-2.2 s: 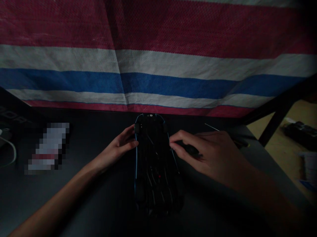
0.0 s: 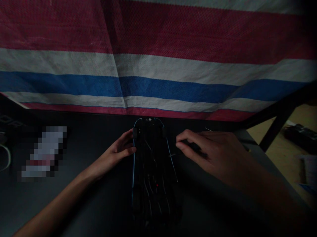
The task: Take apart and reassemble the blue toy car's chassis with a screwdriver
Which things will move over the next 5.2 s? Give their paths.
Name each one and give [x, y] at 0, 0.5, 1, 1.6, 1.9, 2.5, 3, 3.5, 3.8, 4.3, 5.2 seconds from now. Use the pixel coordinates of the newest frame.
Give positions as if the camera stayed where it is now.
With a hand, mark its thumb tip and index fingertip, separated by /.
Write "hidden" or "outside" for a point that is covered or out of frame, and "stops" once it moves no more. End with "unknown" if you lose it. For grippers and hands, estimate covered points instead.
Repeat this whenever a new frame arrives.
black-handled screwdriver: [189, 146] [190, 147] [188, 143] [187, 137] [219, 141] [222, 157] [181, 159] [144, 154] [144, 150] [142, 164] [188, 146]
left hand: [138, 148]/[137, 129] [136, 148]/[135, 130] [136, 148]/[136, 130] [135, 147]/[135, 129] [134, 146]/[134, 129] [135, 147]/[135, 129] [136, 149]/[135, 129] [135, 152]/[137, 130] [136, 152]/[137, 131] [136, 153]/[138, 130] [132, 180]/[132, 178]
right hand: [181, 146]/[179, 145] [184, 147]/[178, 144] [179, 142]/[182, 142] [174, 130]/[182, 141] [207, 140]/[207, 145] [214, 157]/[210, 156] [172, 163]/[170, 163] [137, 161]/[133, 160] [139, 156]/[134, 155] [135, 168]/[130, 169] [178, 144]/[174, 145]

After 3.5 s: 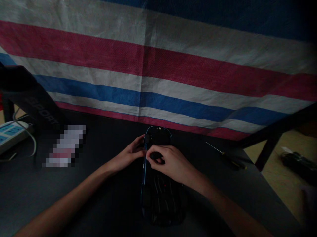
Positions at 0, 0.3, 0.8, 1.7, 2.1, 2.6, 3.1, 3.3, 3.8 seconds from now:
black-handled screwdriver: [156, 156] [157, 152] [155, 163] [194, 154] [195, 155] [197, 155] [197, 155] [199, 152] [173, 145]
left hand: [148, 154]/[148, 135] [148, 153]/[149, 136] [149, 154]/[149, 135] [141, 180]/[141, 178] [137, 178]/[140, 178] [149, 157]/[147, 160] [148, 156]/[144, 152] [144, 147]/[141, 138] [148, 153]/[145, 137]
right hand: [149, 161]/[146, 160] [152, 157]/[148, 155] [149, 166]/[145, 167] [185, 151]/[181, 153] [185, 153]/[181, 154] [187, 153]/[183, 153] [189, 152]/[184, 152] [191, 149]/[186, 149] [168, 144]/[167, 148]

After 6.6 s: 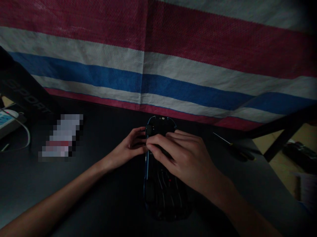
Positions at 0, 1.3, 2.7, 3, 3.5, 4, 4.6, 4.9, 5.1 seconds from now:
black-handled screwdriver: [162, 148] [165, 145] [170, 141] [174, 134] hidden hidden hidden hidden hidden
left hand: [148, 149]/[147, 130] [149, 149]/[148, 131] [148, 149]/[147, 130] [149, 148]/[148, 130] [149, 146]/[148, 129] [144, 130]/[145, 123] [149, 133]/[150, 126] stops
right hand: [151, 148]/[149, 146] [155, 144]/[160, 146] [160, 133]/[172, 146] [177, 122]/[179, 126] [180, 142]/[178, 143] [184, 141]/[179, 139] stops

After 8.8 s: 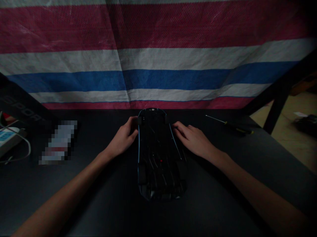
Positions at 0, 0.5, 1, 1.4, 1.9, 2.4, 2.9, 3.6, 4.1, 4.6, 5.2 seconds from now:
left hand: [139, 129]/[142, 120] [140, 129]/[143, 120] [139, 129]/[142, 120] [139, 129]/[142, 120] [140, 129]/[142, 120] [139, 129]/[142, 120] [140, 129]/[142, 120] [140, 129]/[142, 120] [140, 130]/[143, 120] [134, 121]/[134, 112] [142, 129]/[139, 112]
right hand: [176, 131]/[172, 129] [176, 131]/[172, 130] [176, 131]/[172, 129] [175, 131]/[172, 130] [176, 131]/[172, 130] [175, 131]/[172, 129] [176, 131]/[172, 130] [176, 131]/[172, 130] [175, 133]/[172, 132] [175, 137]/[171, 134] [184, 126]/[189, 118]

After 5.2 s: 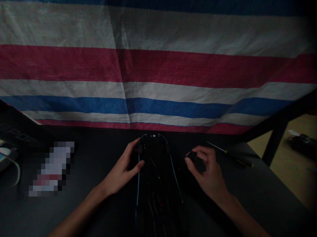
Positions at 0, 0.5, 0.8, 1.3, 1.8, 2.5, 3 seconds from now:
black-handled screwdriver: [190, 157] [199, 169] [196, 171] [197, 165] [187, 172] [179, 165] [177, 164]
right hand: [187, 160]/[192, 152] [196, 169]/[208, 169] [191, 170]/[201, 174] [186, 161]/[189, 154] [177, 169]/[178, 174] [175, 166]/[171, 168] [170, 163]/[171, 161]

